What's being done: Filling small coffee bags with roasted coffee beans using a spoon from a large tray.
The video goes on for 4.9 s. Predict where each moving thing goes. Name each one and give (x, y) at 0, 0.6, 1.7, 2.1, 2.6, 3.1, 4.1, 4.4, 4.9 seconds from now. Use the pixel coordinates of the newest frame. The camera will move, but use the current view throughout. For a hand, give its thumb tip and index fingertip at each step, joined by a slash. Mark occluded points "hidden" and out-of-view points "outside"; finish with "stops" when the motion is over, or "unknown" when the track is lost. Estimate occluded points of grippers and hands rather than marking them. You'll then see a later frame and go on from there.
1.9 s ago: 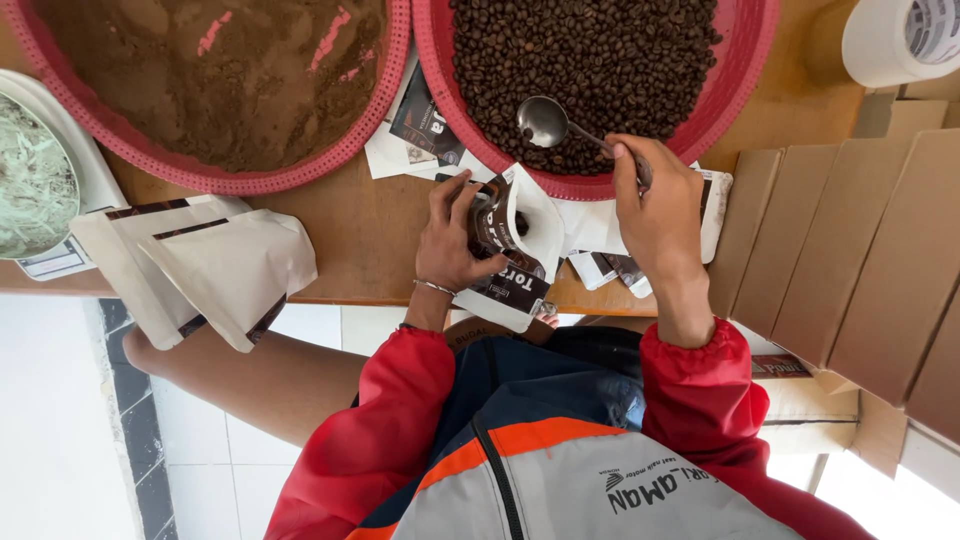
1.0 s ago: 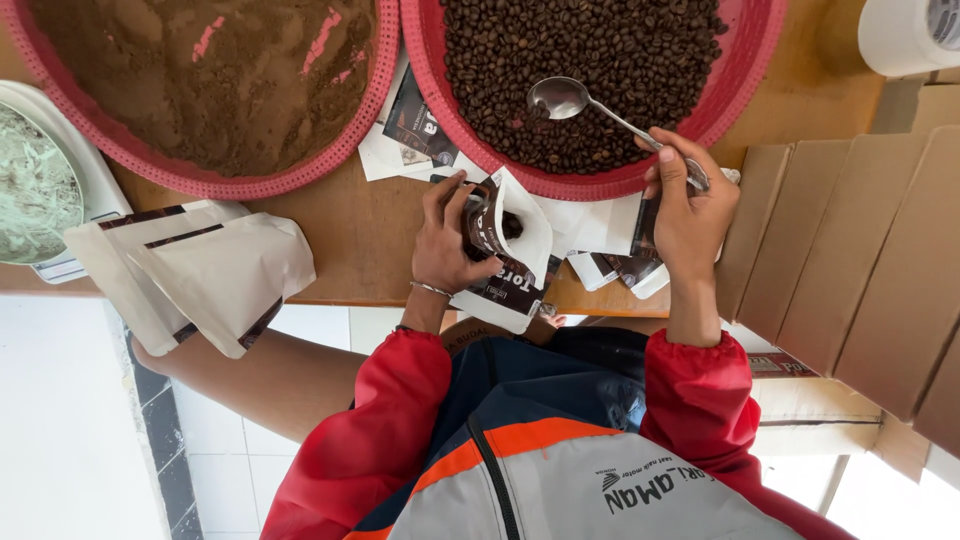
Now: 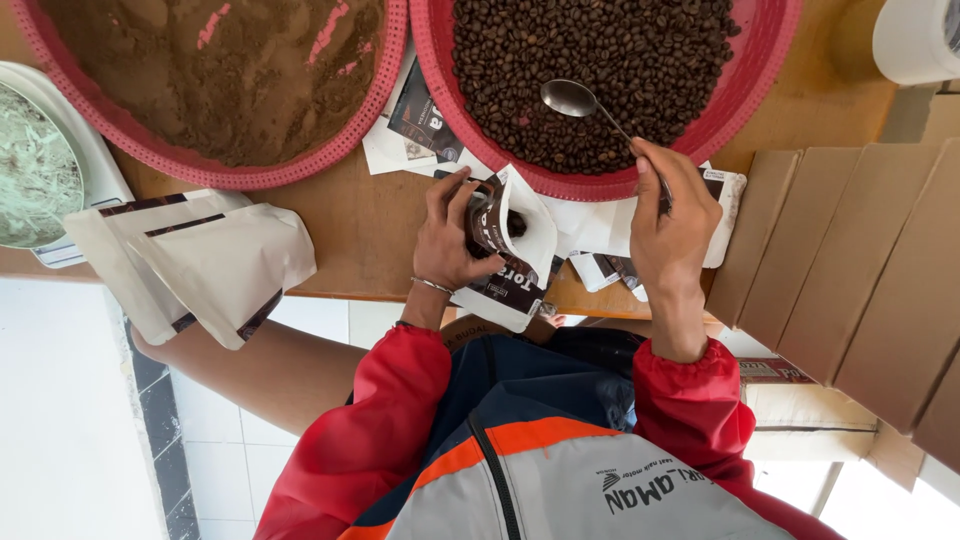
metal spoon: (605, 116) (585, 123) (662, 169) (630, 230) (592, 258) (577, 178) (626, 59) (610, 132) (734, 65)
open brown and white Toraja coffee pouch: (509, 222) (509, 221) (512, 209) (514, 203) (512, 207) (491, 223) stops
right hand: (647, 159)/(634, 141) (644, 139)/(624, 134) (751, 225)/(725, 207) (719, 290)/(691, 272) (657, 350)/(646, 320) (619, 213)/(606, 196) (655, 105)/(654, 77) (655, 171)/(642, 145) (763, 126)/(763, 95)

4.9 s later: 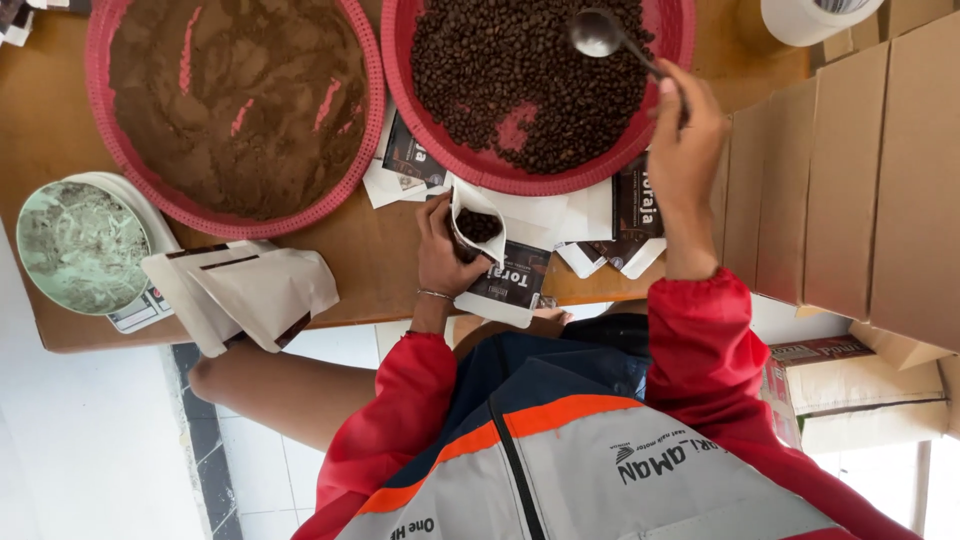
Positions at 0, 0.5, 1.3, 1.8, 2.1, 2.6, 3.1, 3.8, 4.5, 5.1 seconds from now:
metal spoon: (630, 46) (588, 122) hidden hidden outside outside outside outside outside outside
right hand: (668, 87)/(661, 64) (619, 148)/(604, 145) outside outside outside outside (682, 22)/(660, 14) outside outside outside

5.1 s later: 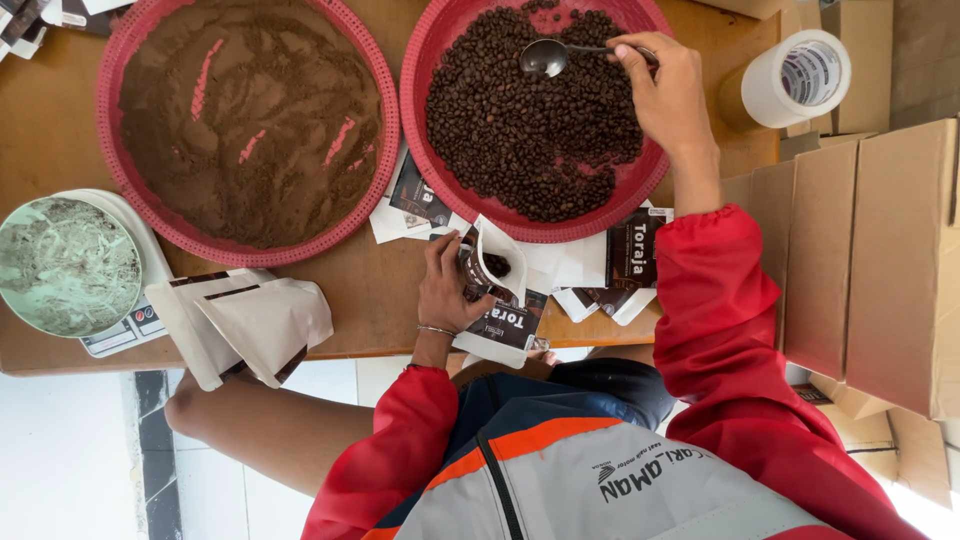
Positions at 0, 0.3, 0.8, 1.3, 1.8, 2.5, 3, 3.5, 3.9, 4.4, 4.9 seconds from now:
metal spoon: (582, 50) (584, 57) (579, 51) (566, 44) (573, 56) (587, 59) (578, 74) (575, 83) (583, 86) (578, 82) (593, 105)
right hand: (622, 47)/(606, 44) (628, 48)/(612, 50) (631, 40)/(612, 44) (605, 40)/(590, 38) (623, 41)/(604, 45) (645, 42)/(623, 53) (622, 49)/(605, 64) (619, 60)/(602, 77) (635, 68)/(617, 79) (631, 78)/(614, 81) (656, 108)/(636, 107)

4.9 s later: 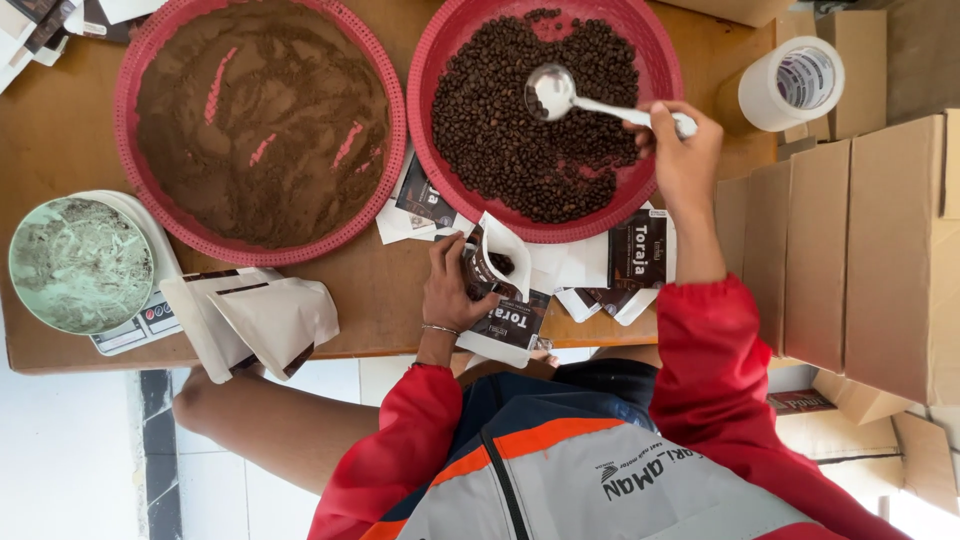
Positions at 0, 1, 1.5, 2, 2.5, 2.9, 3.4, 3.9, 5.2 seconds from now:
metal spoon: (594, 106) (571, 253) (598, 259) (631, 233) (639, 218) (649, 174) (658, 158) (686, 140) (650, 164)
open brown and white Toraja coffee pouch: (497, 260) (497, 248) (505, 248) (510, 243) (548, 243) stops
left hand: (502, 291)/(465, 238) (500, 289)/(466, 242) (505, 290)/(471, 241) (509, 289)/(476, 242) (533, 286)/(498, 217) (545, 277)/(525, 218) (539, 278)/(516, 221) stops
right hand: (655, 109)/(636, 109) (634, 288)/(617, 277) (658, 324)/(637, 298) (696, 291)/(675, 270) (693, 227)/(668, 230) (687, 185)/(670, 193) (654, 194)/(651, 197) (686, 196)/(666, 192) (658, 209)/(640, 199)

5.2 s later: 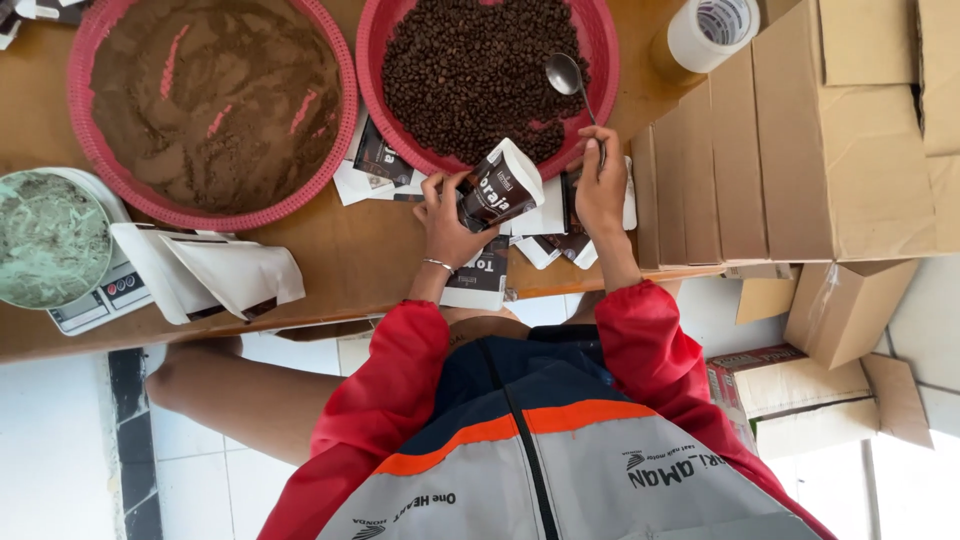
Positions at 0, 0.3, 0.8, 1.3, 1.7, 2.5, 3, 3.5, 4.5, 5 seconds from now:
metal spoon: (585, 100) (576, 118) (551, 113) (490, 90) (454, 98) (438, 130) (463, 100) (453, 142) (471, 131) (508, 131)
open brown and white Toraja coffee pouch: (499, 187) (501, 187) (498, 188) (493, 192) (412, 210) (392, 226) (411, 225) (407, 225) (418, 212) (440, 186)
left hand: (496, 225)/(468, 176) (495, 225)/(468, 177) (493, 222)/(466, 176) (492, 230)/(465, 177) (451, 236)/(396, 198) (440, 239)/(417, 218) (445, 241)/(405, 203) (449, 237)/(416, 203) (452, 232)/(408, 197) (467, 216)/(422, 181)
right hand: (598, 144)/(581, 136) (592, 148)/(580, 145) (576, 149)/(561, 141) (529, 108)/(513, 105) (491, 83)/(479, 105) (484, 144)/(465, 146) (499, 125)/(485, 127) (506, 106)/(494, 132) (522, 115)/(507, 132) (578, 123)/(556, 139)

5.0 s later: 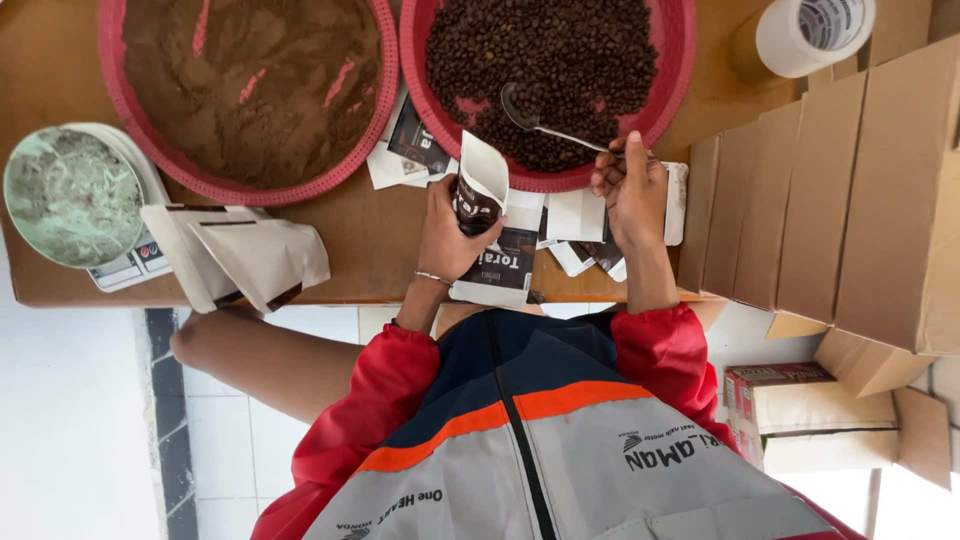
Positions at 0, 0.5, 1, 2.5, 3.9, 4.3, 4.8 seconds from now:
metal spoon: (558, 135) (582, 137) (601, 137) (601, 128) (611, 122) (608, 128) (607, 133)
open brown and white Toraja coffee pouch: (478, 186) (494, 177) (498, 174) stops
right hand: (637, 136)/(610, 149) (652, 139)/(624, 154) (677, 164)/(644, 173) (636, 173)/(625, 162) (647, 174)/(638, 164) (644, 178)/(633, 168) (643, 180)/(631, 170)

